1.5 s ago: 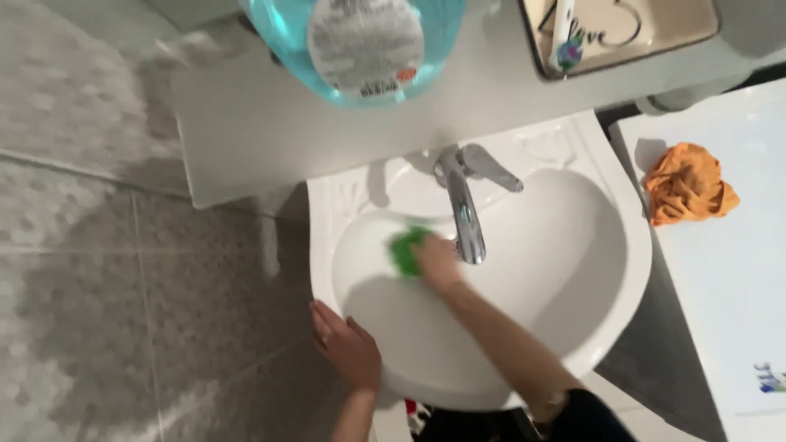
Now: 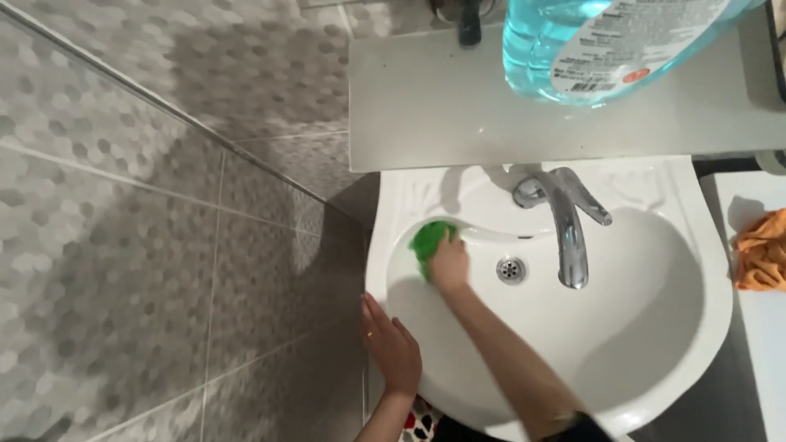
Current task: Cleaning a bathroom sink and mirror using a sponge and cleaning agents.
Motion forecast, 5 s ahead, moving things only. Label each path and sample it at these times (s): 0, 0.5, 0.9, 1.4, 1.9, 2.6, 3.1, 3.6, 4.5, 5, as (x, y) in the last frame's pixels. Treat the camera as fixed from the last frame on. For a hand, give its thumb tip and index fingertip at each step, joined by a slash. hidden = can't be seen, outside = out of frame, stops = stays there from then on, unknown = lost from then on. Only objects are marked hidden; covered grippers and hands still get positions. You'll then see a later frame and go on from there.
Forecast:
green mesh sponge: (432, 244) (404, 269) (410, 274) (409, 315) (426, 343) (369, 246) (363, 220) (399, 188) (586, 249) (472, 262)
left hand: (397, 315)/(367, 292) (404, 313)/(366, 293) (405, 315)/(365, 291) (406, 313)/(363, 292) (402, 305)/(362, 286) (345, 318)/(350, 293) (408, 334)/(365, 310) (404, 333)/(363, 311) (401, 332)/(357, 307) (400, 333)/(354, 308)
right hand: (434, 268)/(447, 239) (419, 279)/(436, 259) (412, 291)/(430, 273) (430, 336)/(427, 307) (444, 365)/(445, 337) (385, 259)/(372, 241) (388, 226)/(377, 205) (403, 205)/(402, 176) (577, 252)/(595, 241) (482, 265)/(482, 247)

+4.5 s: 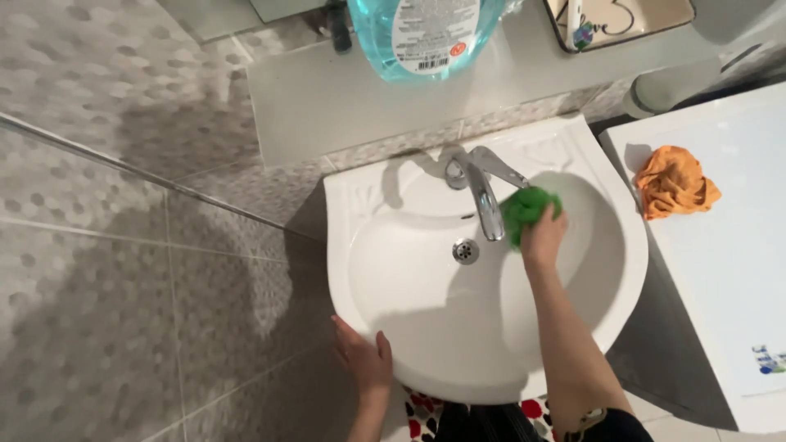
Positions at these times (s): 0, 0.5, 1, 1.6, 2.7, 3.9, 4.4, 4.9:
green mesh sponge: (529, 214) (433, 251) (409, 330) (541, 344) (612, 238) (543, 174) (545, 181) (541, 199)
left hand: (380, 333)/(332, 320) (379, 335)/(330, 322) (371, 325)/(328, 312) (374, 328)/(332, 309) (366, 337)/(325, 319) (357, 340)/(321, 325) (361, 348)/(326, 327) (373, 346)/(335, 324)
right hand: (522, 218)/(535, 205) (442, 252)/(438, 236) (426, 347)/(435, 320) (523, 364)/(527, 342) (611, 269)/(628, 236) (533, 168)/(540, 151) (542, 152)/(547, 142) (552, 190)/(543, 183)

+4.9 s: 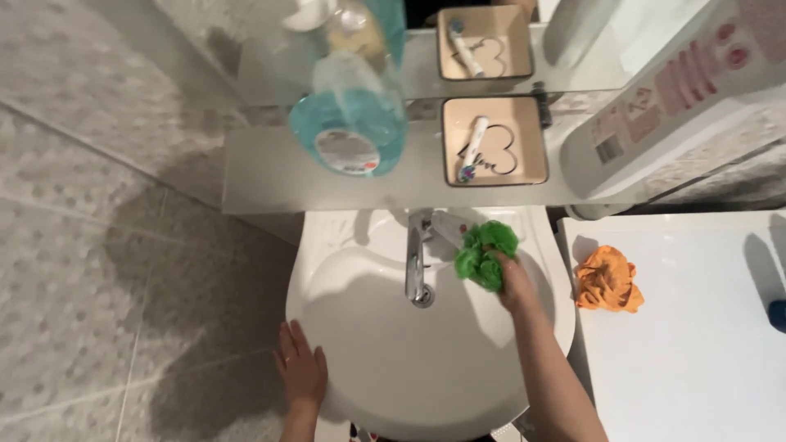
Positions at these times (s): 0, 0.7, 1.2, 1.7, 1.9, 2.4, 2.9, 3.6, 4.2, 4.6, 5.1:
green mesh sponge: (486, 254) (410, 314) (440, 287) hidden hidden hidden hidden hidden hidden hidden hidden
left hand: (319, 349)/(290, 323) (399, 284)/(417, 275) (412, 295)/(424, 279) (427, 288)/(439, 284) (420, 292)/(432, 284) (424, 292)/(435, 291) (415, 293)/(425, 288) (413, 293)/(426, 288) (426, 301)/(437, 294) (437, 310)/(446, 310) (426, 307)/(436, 305)
right hand: (494, 249)/(492, 241) (410, 320)/(428, 292) (423, 306)/(439, 271) (457, 186)/(457, 167) (462, 174)/(461, 154) (485, 200)/(484, 183) (501, 204)/(512, 191) (507, 220)/(513, 201) (499, 246)/(498, 224) (477, 231)/(470, 210) (471, 217)/(461, 200)

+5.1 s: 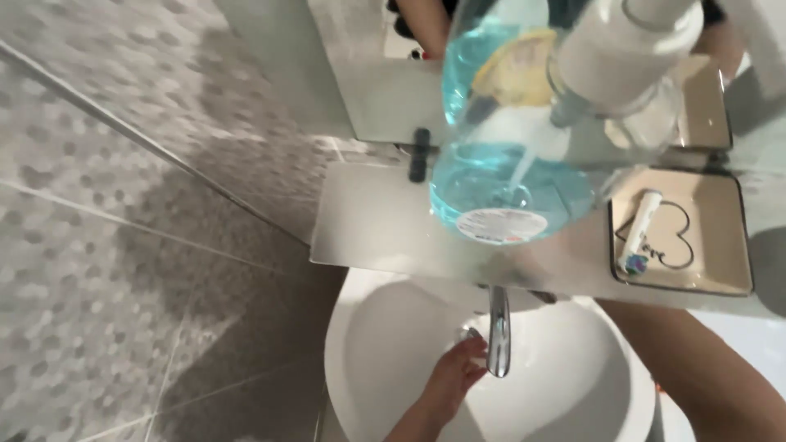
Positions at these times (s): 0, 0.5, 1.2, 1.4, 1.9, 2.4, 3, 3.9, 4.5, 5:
green mesh sponge: hidden (498, 309) (429, 257) (389, 269) (351, 297) (404, 349) (383, 346) (484, 391) (490, 356) (484, 368)
left hand: (473, 343)/(482, 342) (458, 338)/(465, 334) (417, 358)/(430, 355) (392, 353)/(399, 348) (349, 346)/(350, 336) (370, 337)/(374, 327) (395, 353)/(398, 337) (413, 360)/(418, 355) (458, 343)/(462, 343) (476, 327)/(485, 324)
right hand: (533, 254)/(527, 233) (495, 326)/(495, 309) (407, 268)/(417, 234) (393, 284)/(388, 256) (353, 313)/(356, 283) (396, 354)/(410, 332) (393, 363)/(396, 360) (474, 386)/(481, 390) (468, 365)/(483, 339) (482, 360)/(485, 339)

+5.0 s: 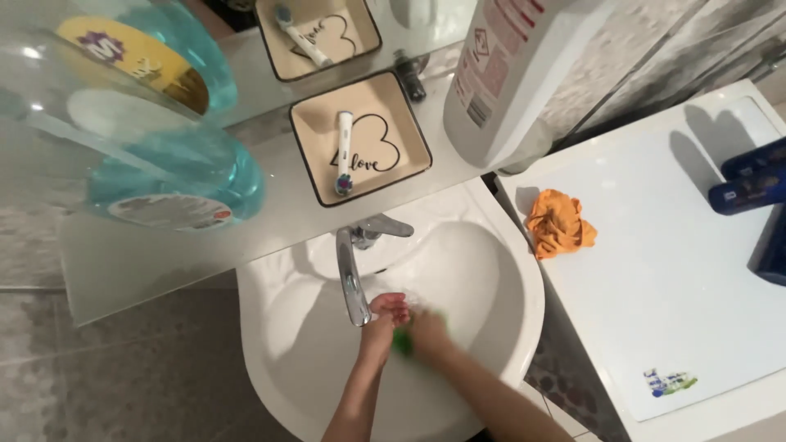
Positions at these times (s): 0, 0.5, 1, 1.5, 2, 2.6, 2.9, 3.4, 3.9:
green mesh sponge: (409, 338) (422, 324) (417, 354) (455, 332) (427, 344) (369, 341) stops
blue liquid soap pump bottle: (141, 160) (141, 160) (141, 160) (147, 143) (88, 223) (221, 426) (230, 416) (226, 412) (234, 411)
left hand: (392, 304)/(399, 297) (384, 307)/(390, 300) (335, 314)/(328, 301) (175, 164)/outside (164, 247)/(13, 205) (243, 430)/(199, 421) (250, 418)/(214, 404) (248, 421)/(210, 401) (252, 424)/(220, 404)
right hand: (422, 326)/(418, 306) (433, 326)/(420, 308) (434, 359)/(413, 329) (464, 344)/(451, 316) (432, 349)/(421, 304) (369, 256)/(349, 257) (372, 264)/(358, 256) (377, 268)/(372, 268) (315, 215)/(300, 206)

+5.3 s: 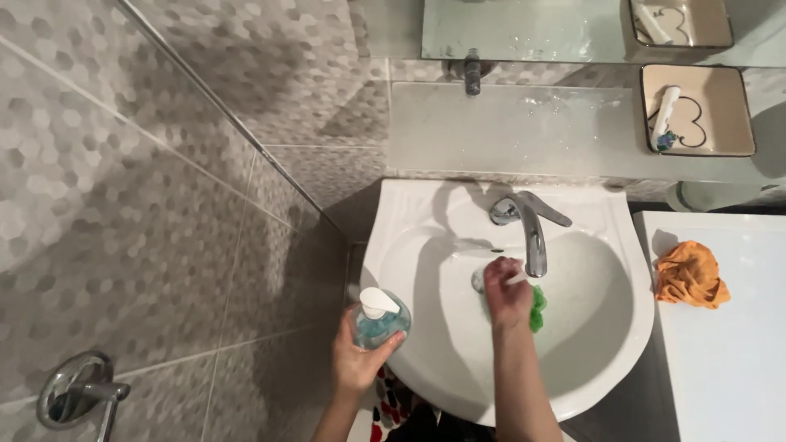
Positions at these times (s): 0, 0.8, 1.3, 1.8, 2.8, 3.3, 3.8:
blue liquid soap pump bottle: (379, 319) (376, 317) (377, 321) (387, 325) (371, 298) (409, 200) (422, 197)
left hand: (400, 335)/(371, 304) (397, 332)/(368, 303) (397, 337)/(373, 306) (408, 338)/(378, 305) (395, 311)/(367, 284) (427, 209)/(396, 187) (464, 214)/(424, 197)
right hand: (516, 262)/(517, 266) (492, 250)/(490, 246) (510, 271)/(508, 267) (488, 235)/(481, 224) (419, 227)/(416, 217) (451, 274)/(448, 265) (561, 275)/(562, 276)

